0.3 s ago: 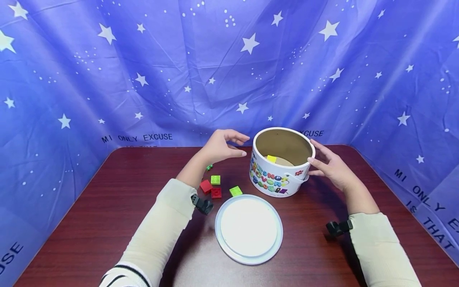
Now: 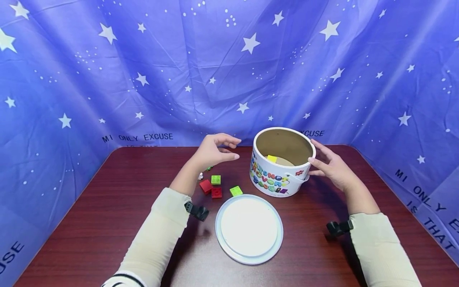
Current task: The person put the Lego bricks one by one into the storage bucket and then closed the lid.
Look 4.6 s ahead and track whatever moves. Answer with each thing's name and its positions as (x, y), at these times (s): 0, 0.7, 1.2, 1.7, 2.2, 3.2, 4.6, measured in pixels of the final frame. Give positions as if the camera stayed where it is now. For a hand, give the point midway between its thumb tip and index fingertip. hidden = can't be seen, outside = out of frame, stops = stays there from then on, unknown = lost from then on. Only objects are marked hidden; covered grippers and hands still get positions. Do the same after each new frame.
red Lego brick: (206, 187) (206, 187) (206, 187) (206, 187) (206, 187) (207, 189) (216, 177)
left hand: (243, 150) (224, 163) (215, 172) (210, 179) (208, 185) (211, 191) (218, 178)

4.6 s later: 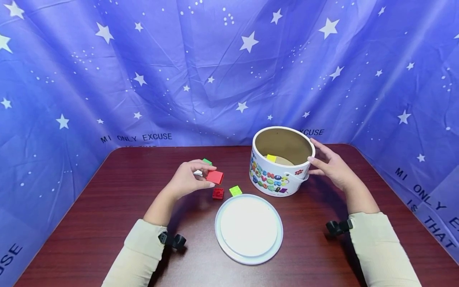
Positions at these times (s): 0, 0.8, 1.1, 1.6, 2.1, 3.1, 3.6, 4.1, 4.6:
red Lego brick: (214, 177) (234, 170) (244, 169) (258, 159) (267, 151) hidden hidden hidden hidden
left hand: (217, 178) (238, 172) (248, 170) (262, 159) (270, 151) (263, 146) (252, 156) (243, 165) (234, 174)

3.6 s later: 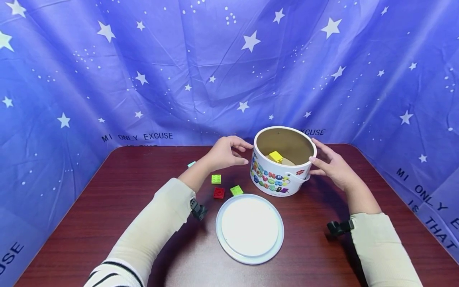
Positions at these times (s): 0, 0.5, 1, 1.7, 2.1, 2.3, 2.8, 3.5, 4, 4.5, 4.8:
red Lego brick: (219, 193) (219, 193) (219, 193) (219, 193) (219, 193) (219, 193) (219, 193) (224, 188) (228, 181) (236, 175) (242, 171)
left hand: (253, 155) (245, 165) (236, 174) (225, 184) (222, 190) (222, 193) (223, 195) (226, 189) (231, 183) (238, 178) (245, 173)

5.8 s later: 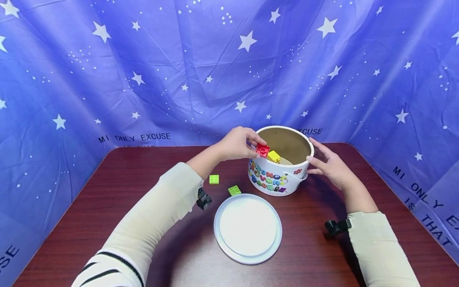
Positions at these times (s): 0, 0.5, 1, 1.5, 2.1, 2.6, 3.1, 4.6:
left hand: (265, 151) (271, 144) (269, 142) (261, 145) (248, 148) (233, 155) (217, 162) (199, 174)

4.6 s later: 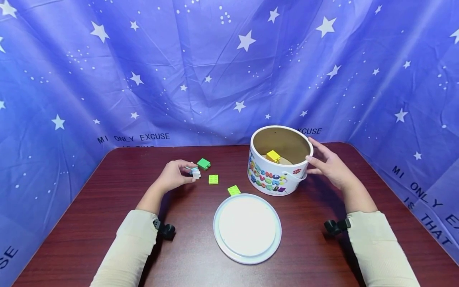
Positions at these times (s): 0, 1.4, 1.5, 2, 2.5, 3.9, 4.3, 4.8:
small white Lego brick: (196, 173) (206, 170) (208, 169) (217, 162) (230, 157) (264, 142) hidden hidden
left hand: (198, 174) (209, 170) (210, 168) (220, 161) (233, 156) (268, 138) (263, 137) (254, 143)

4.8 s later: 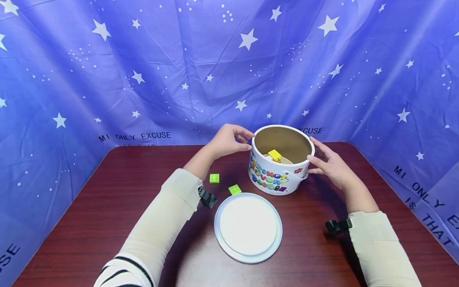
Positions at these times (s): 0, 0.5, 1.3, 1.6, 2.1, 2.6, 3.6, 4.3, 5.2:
lime green Lego brick: (214, 178) (214, 178) (214, 178) (214, 178) (214, 178) (214, 178) (216, 174) (222, 169) (238, 154)
left hand: (255, 143) (243, 147) (227, 160) (223, 165) (218, 173) (217, 177) (219, 175) (225, 170) (241, 155)

